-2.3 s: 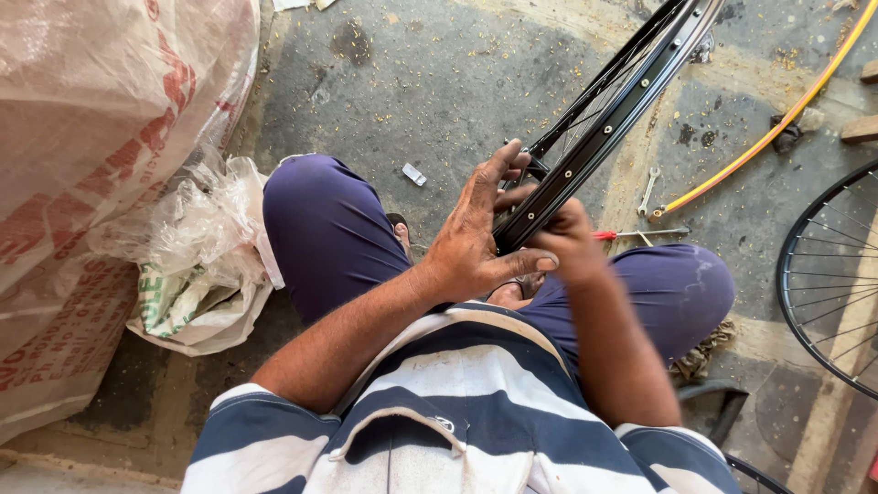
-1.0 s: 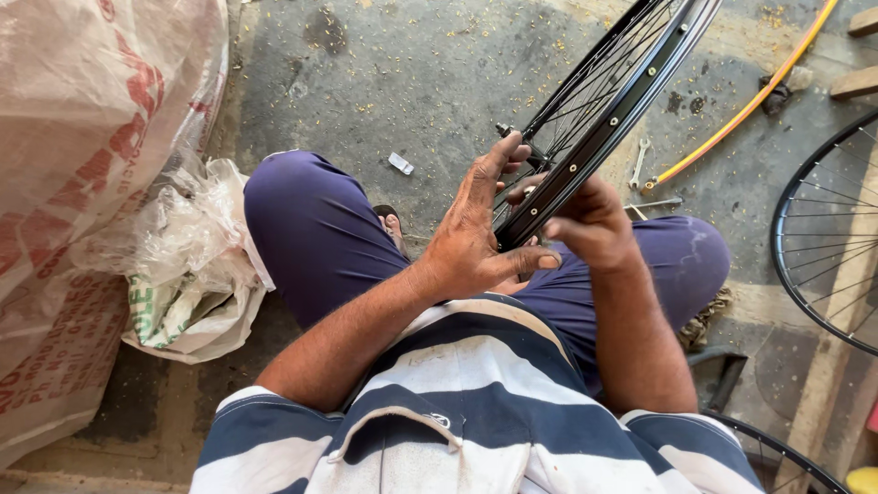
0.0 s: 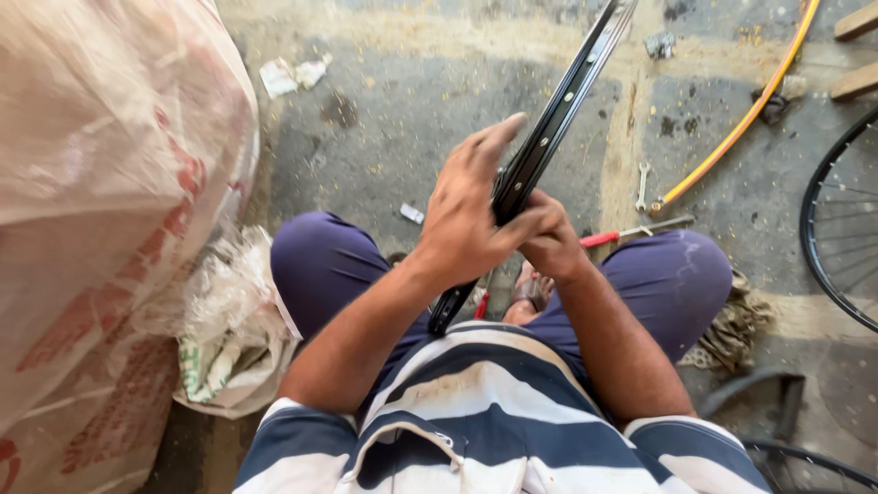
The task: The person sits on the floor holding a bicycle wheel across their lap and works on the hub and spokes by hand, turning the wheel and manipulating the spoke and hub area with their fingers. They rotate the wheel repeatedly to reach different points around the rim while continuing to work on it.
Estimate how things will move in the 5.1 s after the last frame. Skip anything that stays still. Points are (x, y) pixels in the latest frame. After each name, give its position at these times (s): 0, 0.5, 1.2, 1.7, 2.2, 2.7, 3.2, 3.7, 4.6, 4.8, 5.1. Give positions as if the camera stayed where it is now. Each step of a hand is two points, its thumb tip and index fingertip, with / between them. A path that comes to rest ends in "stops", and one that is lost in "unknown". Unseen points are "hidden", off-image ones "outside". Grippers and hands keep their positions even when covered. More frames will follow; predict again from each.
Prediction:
black spoked bicycle wheel: (532, 162) (529, 155) (532, 152) (545, 141) (543, 143) (548, 141) (542, 166) (555, 152) (533, 149) (539, 153) (539, 154)
small silver spoke key: hidden (516, 180) (509, 185) (540, 208) hidden hidden hidden hidden hidden hidden hidden
left hand: (535, 220)/(509, 129) (511, 214)/(500, 172) (509, 223)/(495, 183) (529, 251)/(481, 178) (536, 257)/(481, 181) (538, 260)/(483, 182) (568, 188)/(543, 100) (511, 251)/(512, 204) (515, 268)/(456, 186) stops
right hand: (509, 231)/(500, 199) (521, 196)/(527, 175) (504, 210)/(511, 174) (518, 221)/(529, 187) (529, 224)/(531, 193) (530, 222)/(536, 194) (556, 202)/(549, 192) (531, 204)/(518, 193) (512, 239)/(519, 204) (504, 232)/(507, 193) (502, 225)/(508, 194)

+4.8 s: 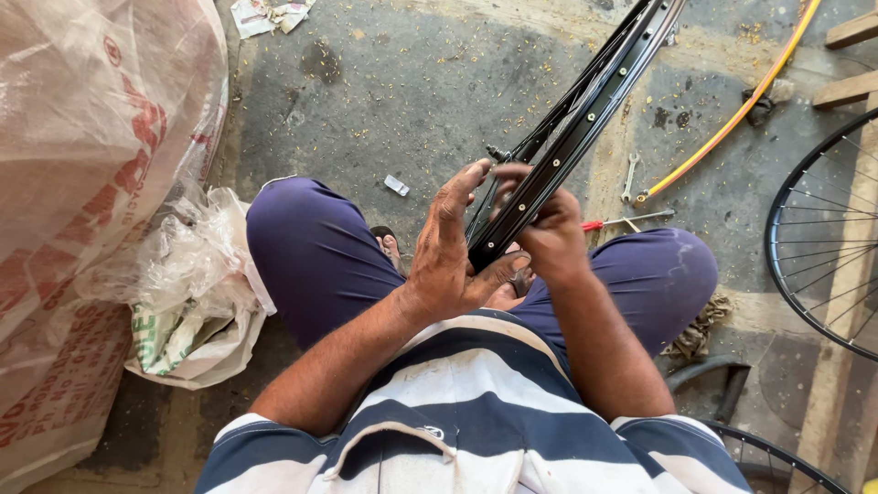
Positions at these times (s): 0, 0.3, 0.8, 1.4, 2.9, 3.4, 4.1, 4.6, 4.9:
left hand: (521, 262)/(470, 170) (519, 262)/(472, 172) (520, 263)/(471, 169) (525, 265)/(478, 175) (560, 156)/(571, 73) (513, 224)/(509, 185) (516, 252)/(453, 152) (522, 256)/(469, 155) (525, 258)/(472, 157)
right hand: (507, 219)/(514, 179) (505, 212)/(515, 179) (515, 226)/(524, 190) (501, 214)/(510, 183) (548, 192)/(546, 182) (526, 186)/(518, 174) (501, 215)/(511, 185) (507, 213)/(516, 191) (514, 213)/(527, 188)

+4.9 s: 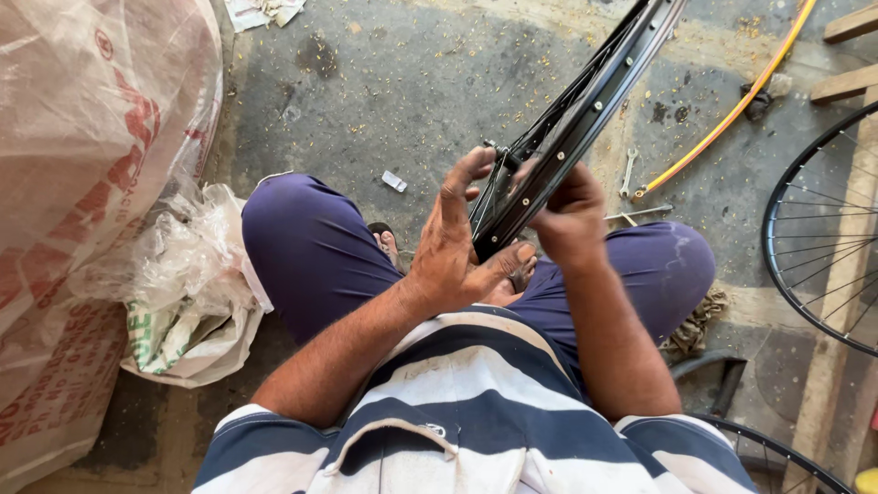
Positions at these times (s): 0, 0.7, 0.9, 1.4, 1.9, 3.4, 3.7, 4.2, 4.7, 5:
black spoked bicycle wheel: (565, 130) (561, 133) (562, 134) (562, 136) (581, 134) (550, 135) (554, 144) (555, 131) (555, 139) (551, 144)
left hand: (528, 254)/(474, 151) (524, 253)/(473, 152) (525, 252)/(477, 154) (556, 179)/(578, 101) (519, 238)/(532, 189) (523, 237)/(479, 166) (528, 242)/(485, 168) (523, 241)/(479, 162) stops
right hand: (515, 209)/(529, 183) (541, 214)/(542, 183) (528, 224)/(536, 205) (551, 195)/(563, 178) (536, 197)/(531, 181) (509, 205)/(519, 169) (507, 203)/(517, 169) (529, 212)/(536, 175) (511, 206)/(519, 182) (540, 207)/(531, 179)

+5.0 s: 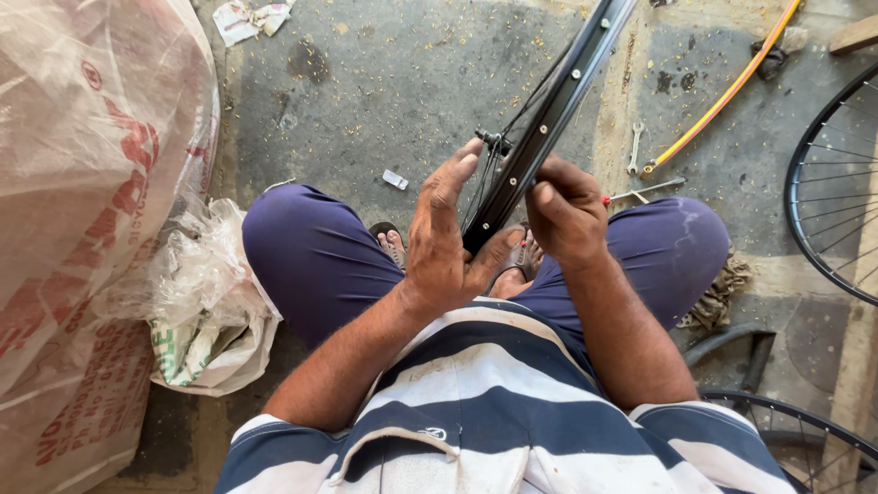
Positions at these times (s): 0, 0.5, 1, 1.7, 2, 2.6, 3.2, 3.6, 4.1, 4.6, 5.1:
black spoked bicycle wheel: (539, 130) (545, 146) (565, 117) (541, 102) (545, 116) (530, 136) (527, 131) (537, 124) (540, 128) (543, 121) (546, 114)
small silver spoke key: hidden hidden hidden (509, 150) (514, 165) (523, 174) hidden hidden hidden hidden hidden
left hand: (517, 234)/(467, 158) (555, 192)/(530, 97) (519, 213)/(529, 162) (506, 193)/(504, 145) (509, 203)/(506, 157) (506, 224)/(462, 152) (512, 227)/(457, 147) (518, 233)/(465, 152) (517, 235)/(468, 154) (521, 236)/(470, 154) (548, 112)/(545, 47)
right hand: (537, 195)/(525, 167) (534, 193)/(530, 186) (537, 160)/(528, 146) (529, 140)/(517, 133) (496, 173)/(500, 137) (500, 189)/(515, 156) (513, 197)/(523, 158) (515, 185)/(525, 161) (508, 192)/(515, 152) (529, 204)/(551, 165) (491, 184)/(509, 165)

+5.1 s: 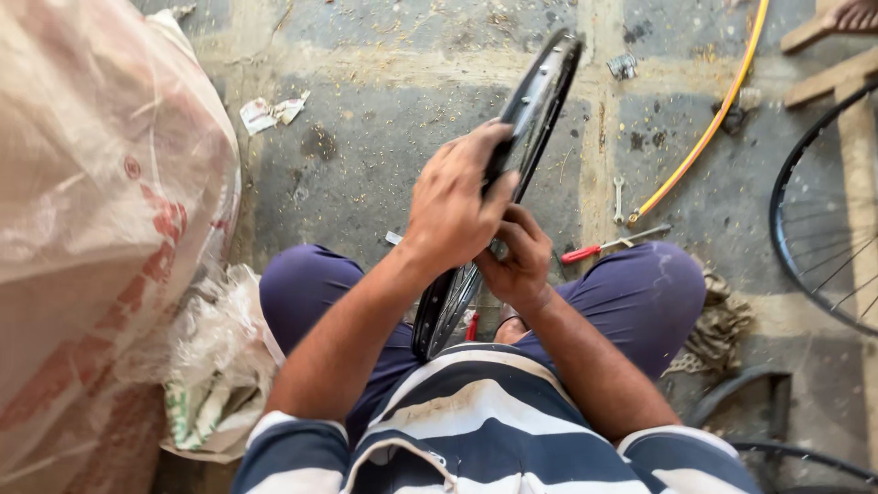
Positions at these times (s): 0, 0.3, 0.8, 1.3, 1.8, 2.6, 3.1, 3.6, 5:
small silver spoke key: hidden (495, 207) (488, 235) (500, 242) hidden hidden hidden hidden (533, 185)
left hand: (512, 177)/(503, 127) (487, 238)/(482, 191) (482, 262)/(476, 222) (487, 267)/(478, 228) (493, 275)/(440, 217) (505, 294)/(433, 197) (502, 292)/(442, 198) (503, 297)/(449, 202) (514, 213)/(505, 171)
right hand: (474, 240)/(488, 222) (492, 232)/(502, 215) (480, 242)/(483, 218) (477, 243)/(482, 210) (497, 253)/(502, 222) (496, 251)/(501, 219) (506, 259)/(511, 226) (502, 253)/(512, 228) (534, 217)/(542, 196)

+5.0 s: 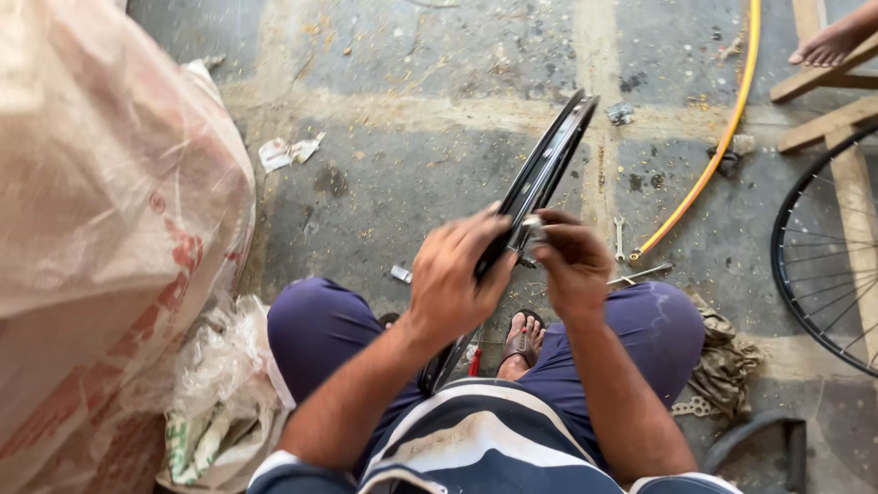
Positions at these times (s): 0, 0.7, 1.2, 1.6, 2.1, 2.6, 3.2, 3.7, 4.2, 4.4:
black spoked bicycle wheel: (519, 220) (531, 228) (516, 241) (524, 233) (530, 234) (521, 239) (530, 243) (529, 238) (525, 242) (531, 232)
small silver spoke key: (532, 228) (520, 256) (510, 277) (512, 261) (509, 270) (507, 269) hidden hidden hidden (539, 249)
left hand: (512, 257)/(504, 217) (499, 291)/(491, 260) (500, 296)/(491, 267) (502, 293)/(491, 262) (496, 303)/(496, 267) (494, 312)/(452, 256) (506, 330)/(455, 265) (504, 328)/(459, 265) (532, 284)/(514, 208) (534, 244)/(540, 189)
right hand: (533, 258)/(541, 239) (504, 252)/(488, 246) (504, 289)/(503, 263) (501, 280)/(500, 250) (494, 278)/(500, 255) (497, 286)/(502, 256) (503, 291)/(507, 262) (535, 292)/(536, 266) (515, 294)/(522, 284) (531, 276)/(540, 259)

